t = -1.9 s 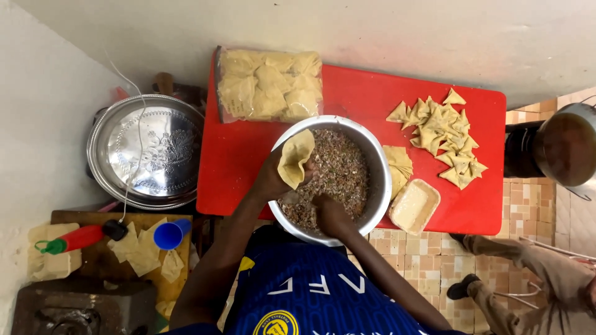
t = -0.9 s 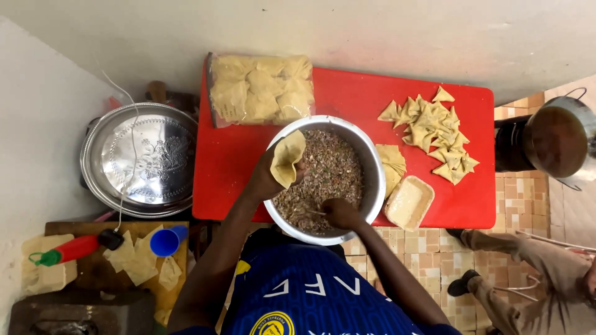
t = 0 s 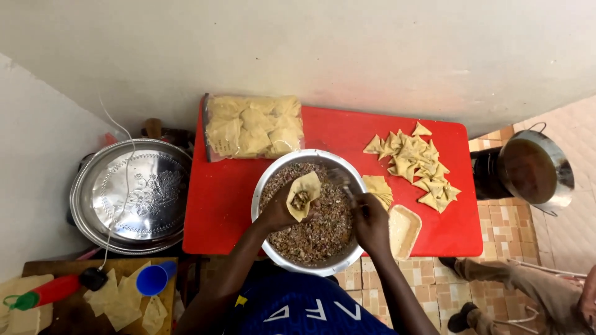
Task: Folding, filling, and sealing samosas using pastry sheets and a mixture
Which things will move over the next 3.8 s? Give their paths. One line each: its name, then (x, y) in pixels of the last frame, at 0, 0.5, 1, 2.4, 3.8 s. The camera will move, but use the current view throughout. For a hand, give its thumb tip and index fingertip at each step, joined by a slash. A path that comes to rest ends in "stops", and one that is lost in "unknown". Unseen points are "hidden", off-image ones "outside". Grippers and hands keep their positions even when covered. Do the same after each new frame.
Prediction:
pastry sheet folded into a samosa: (303, 195) (310, 199) (320, 200) (318, 195) (345, 198)
left hand: (314, 214)/(317, 188) (311, 213)/(321, 192) (332, 215)/(331, 197) (328, 219)/(328, 200) (346, 199)/(345, 191)
right hand: (353, 202)/(354, 200) (341, 186)/(332, 178) (329, 206)/(341, 175) (334, 219)/(326, 185) (386, 251)/(392, 241)

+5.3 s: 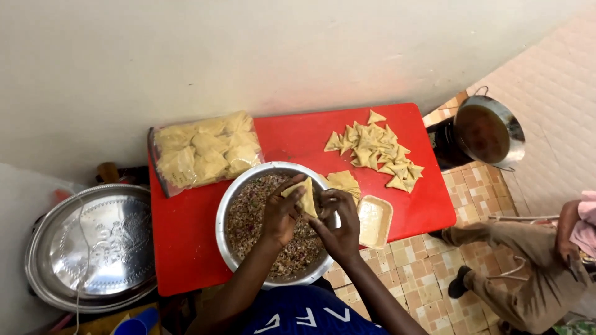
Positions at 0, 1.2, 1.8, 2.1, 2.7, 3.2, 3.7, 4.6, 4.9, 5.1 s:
pastry sheet folded into a samosa: (302, 195) (359, 139) hidden hidden hidden hidden hidden hidden hidden hidden
pale yellow pastry sheet: hidden (337, 181) (337, 181) (337, 181) (340, 179) (313, 182) (300, 189) (265, 210) (261, 220) (250, 224)
left hand: (302, 189)/(300, 175) (367, 142)/(367, 132) (319, 198)/(321, 194) (310, 203)/(311, 199) (311, 205)/(313, 201) (312, 185)/(310, 184) (298, 201)/(286, 185) (263, 208)/(237, 191) (276, 254)/(259, 208) (264, 244)/(249, 209)
right hand: (305, 218)/(324, 216) (355, 189)/(352, 173) (349, 184)/(343, 174) (349, 184)/(344, 175) (351, 179)/(351, 171) (329, 190)/(333, 177) (298, 195)/(303, 178) (265, 210)/(268, 201) (273, 197)/(272, 194) (303, 237)/(305, 238)

